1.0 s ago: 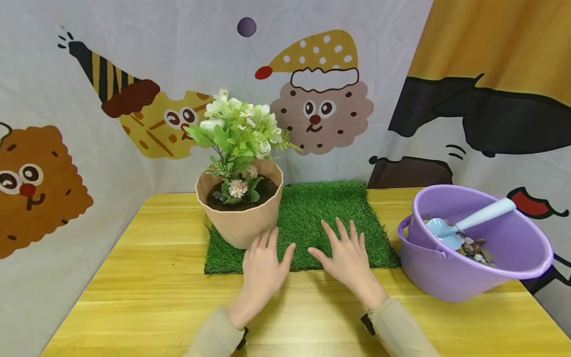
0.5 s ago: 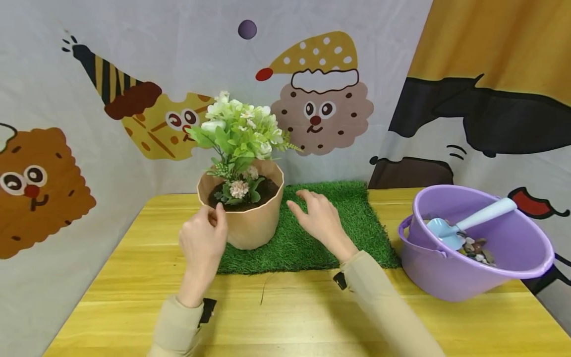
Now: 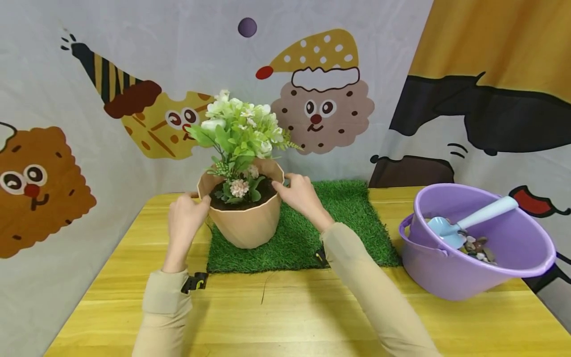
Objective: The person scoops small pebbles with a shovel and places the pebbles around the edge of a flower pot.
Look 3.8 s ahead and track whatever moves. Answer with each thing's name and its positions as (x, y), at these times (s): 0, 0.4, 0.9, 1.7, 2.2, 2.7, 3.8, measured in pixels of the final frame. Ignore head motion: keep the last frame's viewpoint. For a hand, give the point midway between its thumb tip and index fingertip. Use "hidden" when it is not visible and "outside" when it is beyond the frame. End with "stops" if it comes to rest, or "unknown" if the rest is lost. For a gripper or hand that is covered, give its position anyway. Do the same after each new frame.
peach flower pot with plant: (242, 205) (243, 205) (255, 200) (273, 204) stops
left hand: (202, 195) (201, 202) (211, 198) (238, 190) (298, 210) (355, 225) (438, 242)
right hand: (279, 179) (281, 188) (295, 183) (310, 182) (355, 190) (441, 195) unknown

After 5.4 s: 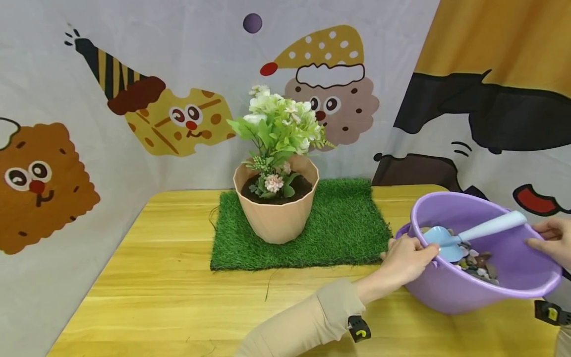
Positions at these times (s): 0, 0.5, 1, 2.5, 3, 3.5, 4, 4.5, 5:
purple plastic bucket: (478, 253) (470, 262) (452, 270) (384, 275) (361, 276) (336, 276) (314, 275) (309, 273) (309, 273)
light blue shovel: (455, 240) (455, 240) (455, 240) (455, 240) (455, 240) (455, 240) (455, 240) (455, 240) (306, 263)
left hand: (440, 258) (424, 263) (404, 273) (331, 273) (308, 273) (278, 272) (256, 270) (255, 244) (254, 242)

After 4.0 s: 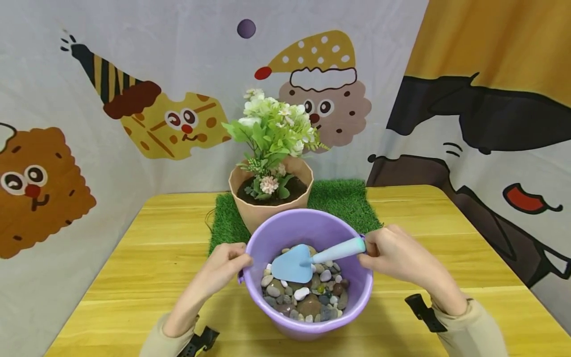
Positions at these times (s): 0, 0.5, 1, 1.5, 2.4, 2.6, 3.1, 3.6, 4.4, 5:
light blue shovel: (306, 263) (306, 263) (298, 261) (301, 259) (318, 260) (316, 260) (306, 268) (302, 268) (302, 268) (296, 270)
left hand: (251, 271) (251, 245) stops
right hand: (372, 261) (363, 263) (325, 250) (322, 250) (338, 249) (333, 250) (324, 257) (320, 261) (321, 263) (315, 266)

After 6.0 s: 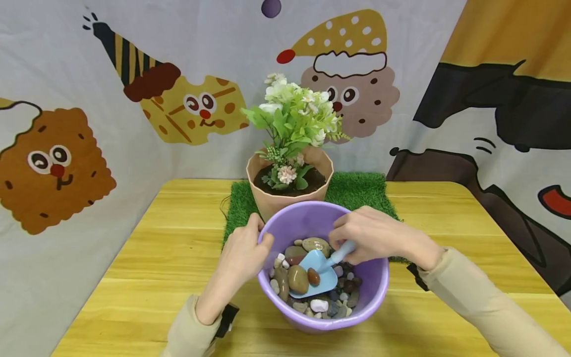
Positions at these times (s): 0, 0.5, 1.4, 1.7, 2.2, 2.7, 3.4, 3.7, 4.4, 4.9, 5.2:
light blue shovel: (323, 268) (325, 259) (334, 237) (338, 219) (338, 199) (334, 182) (314, 178) (309, 180) (310, 178) (313, 170) (324, 181)
tan oval pebble: (298, 280) (293, 267) (302, 242) (306, 223) (307, 198) (305, 181) (285, 180) (280, 187) (277, 194) stops
small reddish-brown pebble: (314, 278) (315, 266) (321, 243) (324, 227) (326, 203) (321, 186) (301, 184) (296, 188) hidden hidden hidden
right hand: (347, 256) (350, 250) (362, 230) (366, 214) (365, 195) (358, 179) (335, 174) (327, 175) (326, 167) (328, 155) (349, 168)

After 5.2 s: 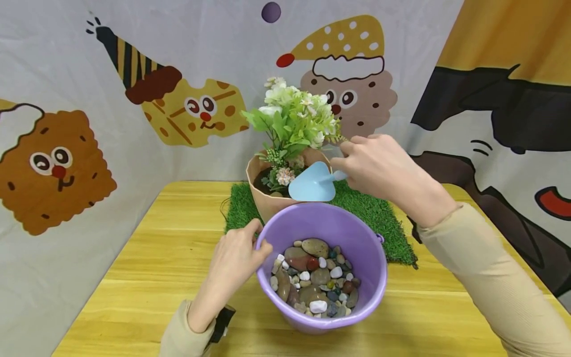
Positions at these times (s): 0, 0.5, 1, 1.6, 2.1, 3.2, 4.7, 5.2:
light blue shovel: (323, 181) (326, 222) (320, 247) (314, 261) (314, 264) (313, 280) (312, 266) (313, 267)
purplish-brown pebble: (310, 295) (310, 295) (310, 295) (310, 295) (310, 295) (296, 301) (295, 264) (296, 265)
right hand: (347, 169) (349, 208) (336, 233) (325, 244) (325, 247) (332, 269) (333, 259) (333, 260)

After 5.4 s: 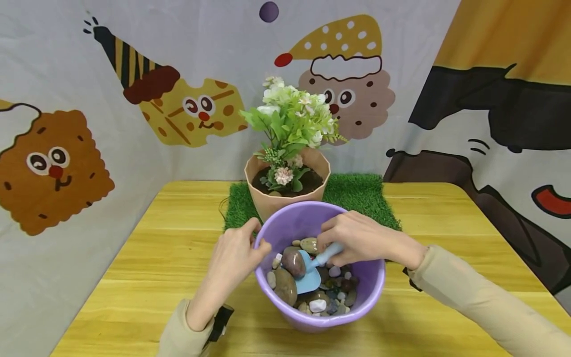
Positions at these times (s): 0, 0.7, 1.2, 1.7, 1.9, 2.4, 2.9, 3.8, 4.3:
light blue shovel: (310, 267) (322, 250) (330, 234) (328, 212) (323, 203) (311, 184) (299, 179) (293, 182) (295, 177)
large olive-brown pebble: (285, 286) (293, 267) (301, 244) (297, 219) (293, 208) (282, 187) (272, 181) (259, 187) (259, 187)
purplish-brown pebble: (294, 262) (306, 245) (316, 225) (314, 203) (310, 195) (299, 176) (290, 172) (272, 185) (273, 187)
right hand: (330, 261) (344, 244) (355, 228) (351, 208) (346, 199) (331, 181) (315, 176) (311, 177) (317, 164)

